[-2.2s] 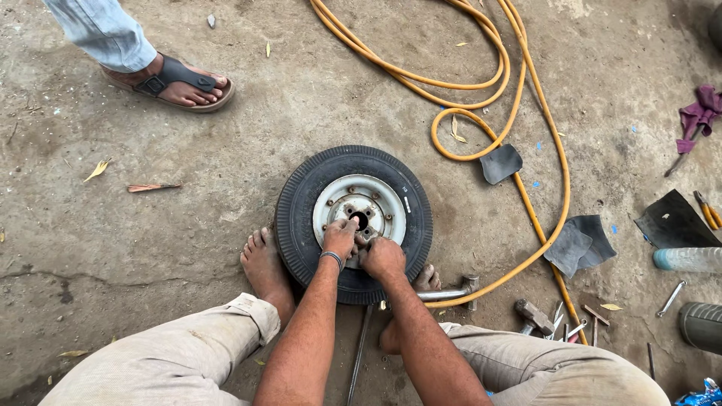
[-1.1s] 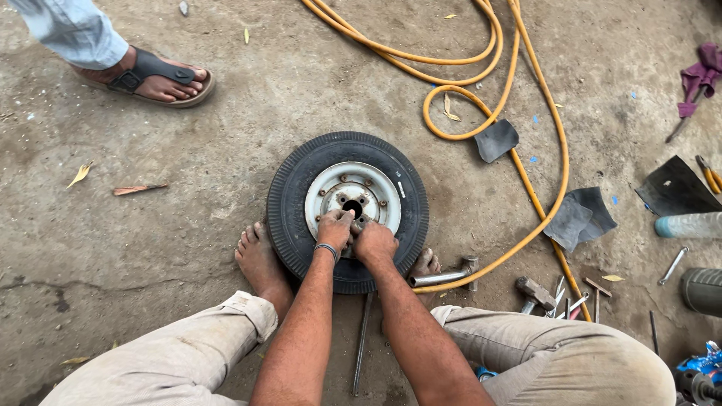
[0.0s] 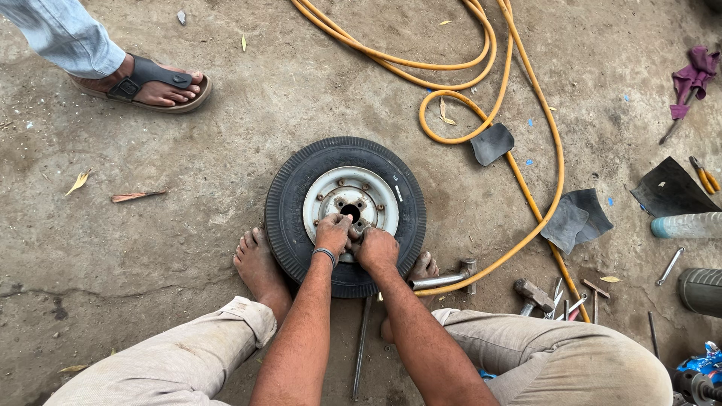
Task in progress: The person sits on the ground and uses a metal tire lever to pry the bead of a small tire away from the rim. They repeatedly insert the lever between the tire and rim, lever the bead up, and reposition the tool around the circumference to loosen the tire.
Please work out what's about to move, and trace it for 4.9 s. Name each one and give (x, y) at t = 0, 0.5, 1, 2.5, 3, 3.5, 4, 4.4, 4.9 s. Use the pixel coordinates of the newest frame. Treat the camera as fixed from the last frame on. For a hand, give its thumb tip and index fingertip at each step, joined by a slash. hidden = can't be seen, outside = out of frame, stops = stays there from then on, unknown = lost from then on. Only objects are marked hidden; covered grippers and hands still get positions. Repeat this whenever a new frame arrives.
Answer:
small metal nut: hidden hidden hidden (317, 222) (315, 217) (318, 217) (346, 216) (333, 243) (334, 244)
left hand: (350, 216)/(351, 222) (351, 217)/(353, 224) (351, 217)/(352, 222) (313, 198)/(318, 205) (301, 196)/(314, 199) (301, 195)/(313, 197) (297, 189)/(306, 191) stops
right hand: (353, 245)/(365, 241) (354, 243)/(364, 242) (355, 247)/(367, 244) (341, 239)/(339, 233) (326, 246)/(331, 239) (329, 219)/(330, 211) (345, 219)/(344, 215) (330, 245)/(333, 242) (330, 244)/(336, 242)

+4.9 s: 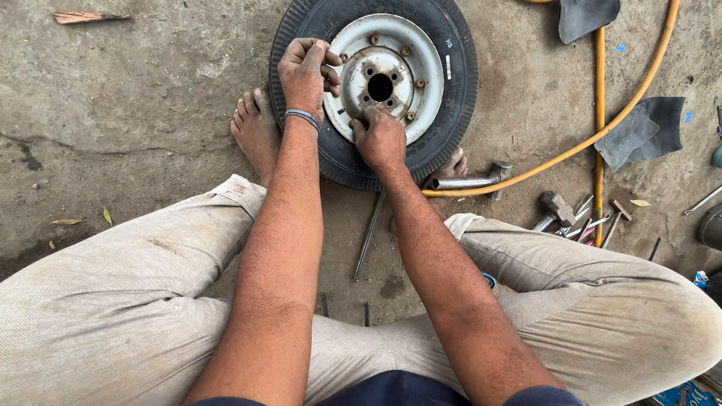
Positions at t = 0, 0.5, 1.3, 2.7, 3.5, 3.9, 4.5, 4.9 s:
small metal nut: hidden hidden hidden hidden (320, 67) (341, 90) (346, 86) (347, 83)
left hand: (319, 43)/(323, 47) (319, 44)/(325, 48) (319, 43)/(324, 48) (321, 42)/(325, 47) (300, 31)/(317, 39) (303, 30)/(320, 40) (316, 36)/(322, 38) (317, 37)/(321, 37)
right hand: (354, 122)/(361, 121) (356, 124)/(367, 124) (369, 121)/(363, 114) (356, 97)/(356, 96) (322, 77)/(323, 66) (342, 91)/(345, 84) (345, 93)/(352, 90) (340, 90)/(342, 75)

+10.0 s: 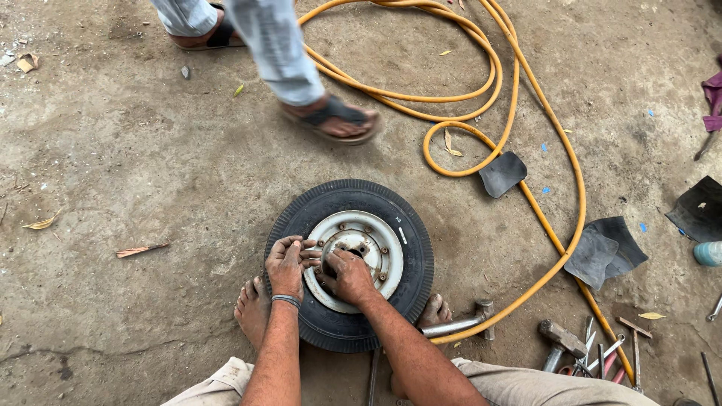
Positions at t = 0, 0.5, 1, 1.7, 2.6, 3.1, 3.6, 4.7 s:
left hand: (295, 242)/(299, 238) (293, 241)/(297, 236) (295, 242)/(299, 239) (294, 242)/(297, 238) (282, 257)/(282, 251) (296, 279)/(298, 275) (313, 289)/(312, 287) (332, 277)/(326, 269)

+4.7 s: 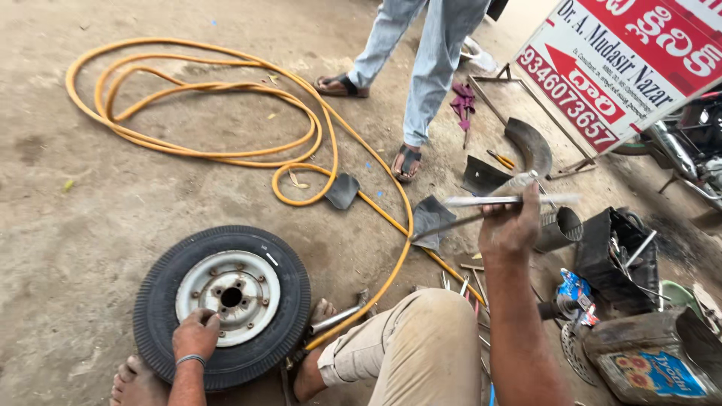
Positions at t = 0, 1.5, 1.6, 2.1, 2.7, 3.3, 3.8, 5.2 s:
T-handle socket wrench: (502, 203) (278, 297) (278, 294) (276, 284) (286, 280) (295, 270) (277, 268) (270, 280)
left hand: (218, 309)/(212, 307) (253, 306)/(256, 307) (251, 303)/(254, 305) (267, 242)/(268, 240) (324, 275)/(317, 271) (300, 260)/(297, 244) (303, 271)/(306, 246) (299, 271)/(304, 258)
right hand: (538, 186)/(511, 205) (258, 290)/(268, 308) (257, 283)/(266, 303) (272, 253)/(268, 262) (343, 251)/(342, 243) (318, 307)/(312, 288) (338, 266)/(330, 228) (319, 278)/(320, 259)

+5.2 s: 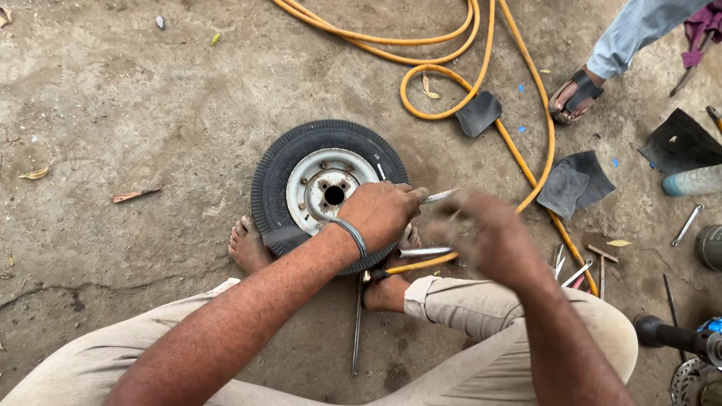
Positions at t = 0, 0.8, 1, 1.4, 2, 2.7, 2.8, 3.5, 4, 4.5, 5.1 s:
T-handle socket wrench: (378, 217) (369, 207) (362, 190) (381, 199) (371, 210) (366, 197) (365, 192) (367, 202) (366, 202) (366, 204) (374, 201)
left hand: (410, 214)/(419, 199) (412, 228)/(408, 214) (406, 197)/(410, 175) (397, 221)/(421, 210) (397, 187)/(393, 137) (392, 166)/(374, 126) (390, 184)/(391, 159) (398, 203)/(429, 170) (404, 181)/(407, 156) (416, 213)/(415, 194) (402, 191)/(418, 148)
right hand: (433, 236)/(440, 213) (437, 226)/(450, 208) (386, 282)/(404, 259) (435, 221)/(449, 195) (428, 235)/(433, 209) (389, 285)/(377, 243) (412, 258)/(408, 217) (410, 255)/(405, 227) (365, 326)/(361, 295) (416, 260)/(423, 239) (361, 310)/(352, 280)

